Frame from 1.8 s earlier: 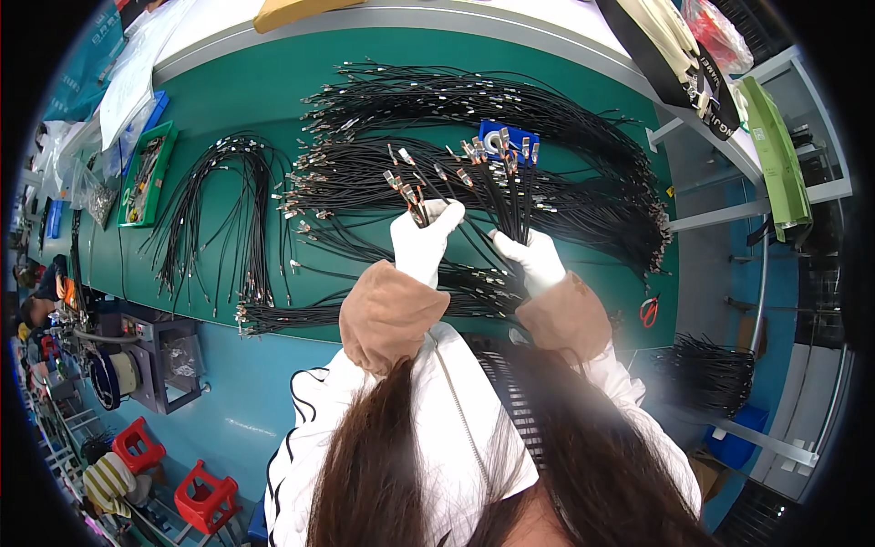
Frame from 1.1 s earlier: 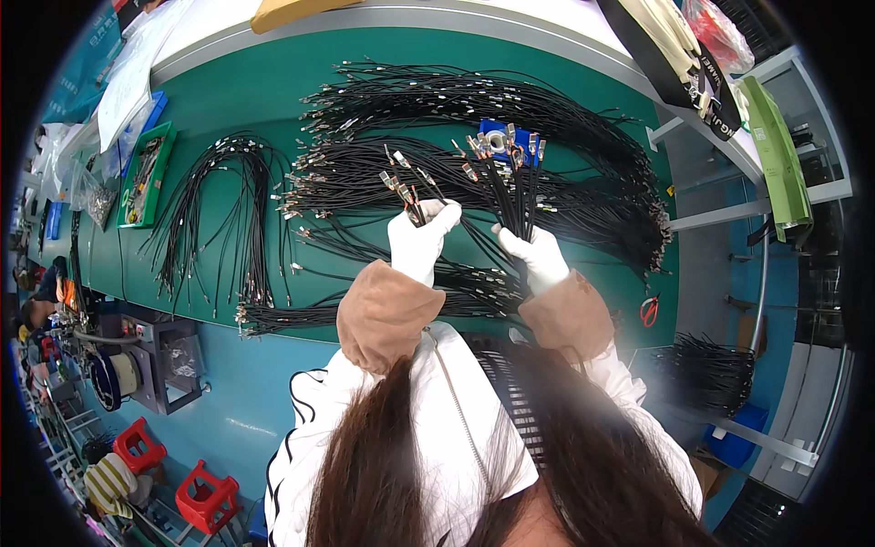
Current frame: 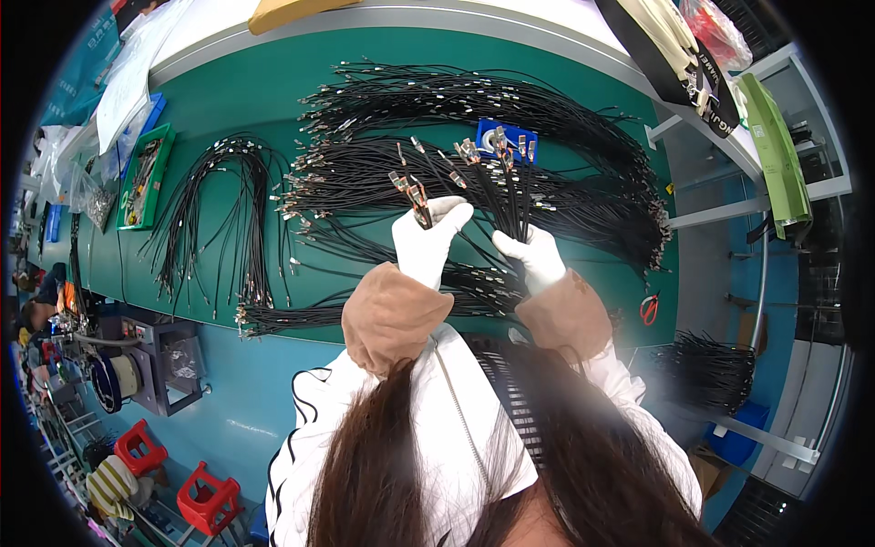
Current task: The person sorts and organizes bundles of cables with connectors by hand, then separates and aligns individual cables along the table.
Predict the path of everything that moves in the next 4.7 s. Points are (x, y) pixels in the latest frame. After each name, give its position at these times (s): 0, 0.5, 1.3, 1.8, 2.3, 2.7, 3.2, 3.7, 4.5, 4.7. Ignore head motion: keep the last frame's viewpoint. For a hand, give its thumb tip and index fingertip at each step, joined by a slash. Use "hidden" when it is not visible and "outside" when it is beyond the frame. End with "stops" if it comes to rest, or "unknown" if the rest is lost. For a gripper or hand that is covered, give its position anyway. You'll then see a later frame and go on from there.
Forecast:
left hand: (469, 208)/(459, 204) (465, 205)/(459, 207) (451, 200)/(448, 199) (454, 203)/(457, 203) (446, 202)/(449, 202) (475, 209)/(462, 210) (452, 206)/(437, 221) (453, 203)/(436, 210) (450, 210)/(454, 213) (454, 211)/(456, 214)
right hand: (495, 238)/(501, 239) (494, 236)/(497, 239) (483, 250)/(485, 249) (492, 241)/(494, 244) (511, 224)/(502, 227) (497, 240)/(499, 239) (489, 249)/(490, 242) (495, 243)/(498, 237) (504, 235)/(506, 229) (505, 236)/(508, 229)

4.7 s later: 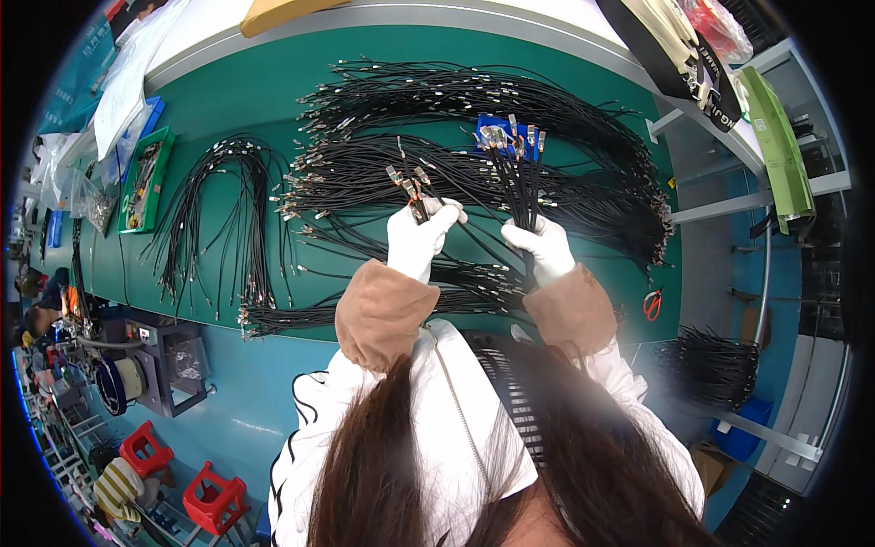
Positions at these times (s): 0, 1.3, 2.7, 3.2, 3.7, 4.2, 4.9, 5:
bundle of black cables with metal connectors: (525, 212) (528, 210) (544, 203) (501, 223) (516, 212) (521, 210) (506, 220) (503, 218)
left hand: (452, 209)/(455, 212) (451, 210)/(453, 213) (436, 201)/(436, 214) (456, 203)/(457, 200) (457, 208)/(458, 207) (458, 206)/(456, 212) (451, 197)/(451, 193) (451, 198)/(449, 196)
right hand: (505, 233)/(508, 226) (510, 230)/(512, 225) (525, 223)/(527, 216) (489, 242)/(486, 241) (503, 227)/(498, 232) (508, 221)/(500, 217) (495, 238)/(493, 239) (490, 237)/(488, 238)

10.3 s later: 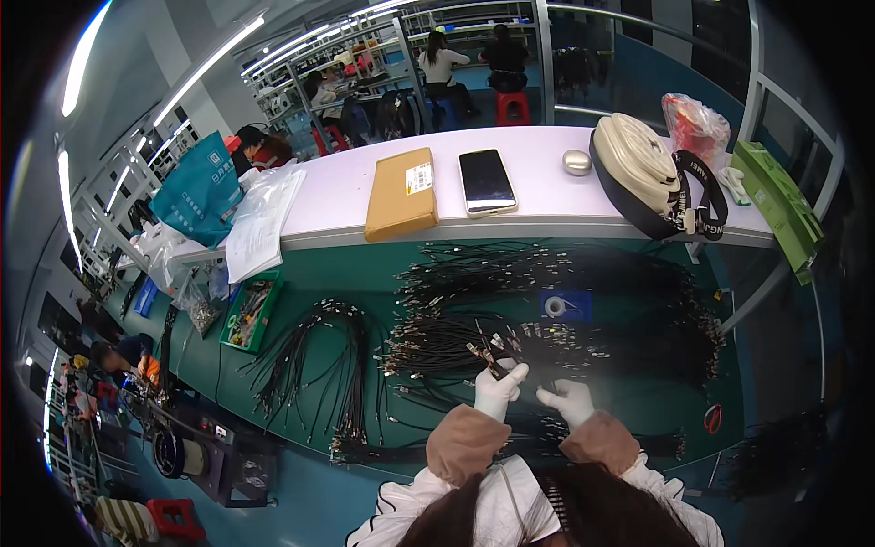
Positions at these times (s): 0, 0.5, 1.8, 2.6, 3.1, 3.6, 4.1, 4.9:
bundle of black cables with metal connectors: (550, 376) (563, 366) (555, 378) (559, 375) (560, 376) (566, 368) (562, 375) (560, 374)
right hand: (539, 394)/(541, 393) (551, 381)/(552, 381) (541, 398)/(542, 396) (534, 398)/(540, 393) (540, 395)/(542, 397) (557, 377)/(549, 385) (550, 391)/(548, 394) (549, 387)/(548, 387)

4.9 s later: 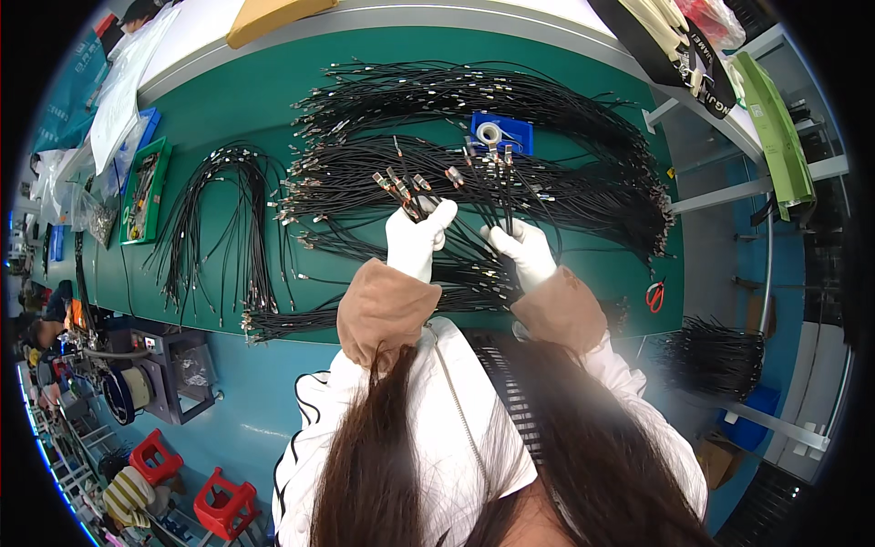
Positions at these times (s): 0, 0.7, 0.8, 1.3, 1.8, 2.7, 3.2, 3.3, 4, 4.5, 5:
bundle of black cables with metal connectors: (503, 216) (499, 220) (494, 220) (494, 219) (495, 219) (493, 217) (490, 223) (490, 224) (486, 220) stops
left hand: (452, 206)/(440, 212) (447, 200)/(447, 195) (448, 202)/(450, 196) (450, 203)/(442, 206) (449, 204)/(444, 205) (448, 202)/(447, 184) (454, 206)/(452, 198) (455, 207)/(452, 203) (458, 206)/(450, 209) (444, 202)/(438, 203) (445, 205)/(442, 206)
right hand: (490, 232)/(486, 231) (484, 237)/(503, 247) (481, 241)/(504, 251) (483, 239)/(488, 240) (484, 238)/(488, 242) (483, 235)/(485, 239) (480, 246)/(488, 246) (479, 239)/(485, 242) (484, 231)/(486, 229) (483, 245)/(484, 240) (488, 233)/(486, 237)

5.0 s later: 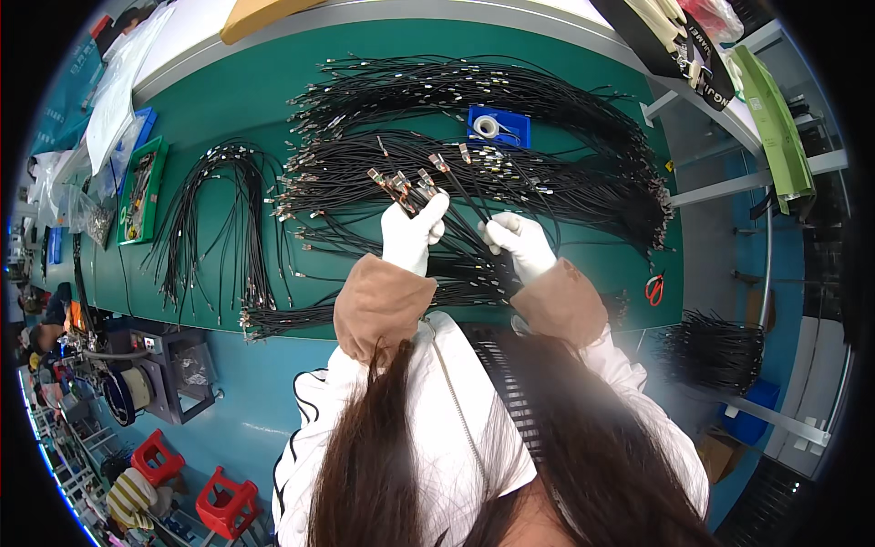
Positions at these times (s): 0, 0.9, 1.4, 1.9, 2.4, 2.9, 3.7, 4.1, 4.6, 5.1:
left hand: (443, 197)/(440, 198) (450, 197)/(445, 199) (447, 196)/(443, 200) (445, 194)/(444, 195) (450, 197)/(448, 197) (448, 200)/(445, 197) (448, 203)/(441, 175) (445, 205)/(440, 175) (444, 203)/(443, 181) (443, 198)/(445, 184)
right hand: (486, 226)/(485, 230) (483, 234)/(480, 242) (488, 226)/(478, 231) (486, 229)/(483, 232) (479, 241)/(486, 238) (479, 242)/(484, 240) (484, 229)/(484, 228) (485, 228)/(485, 228) (484, 235)/(485, 232) (479, 233)/(482, 232)

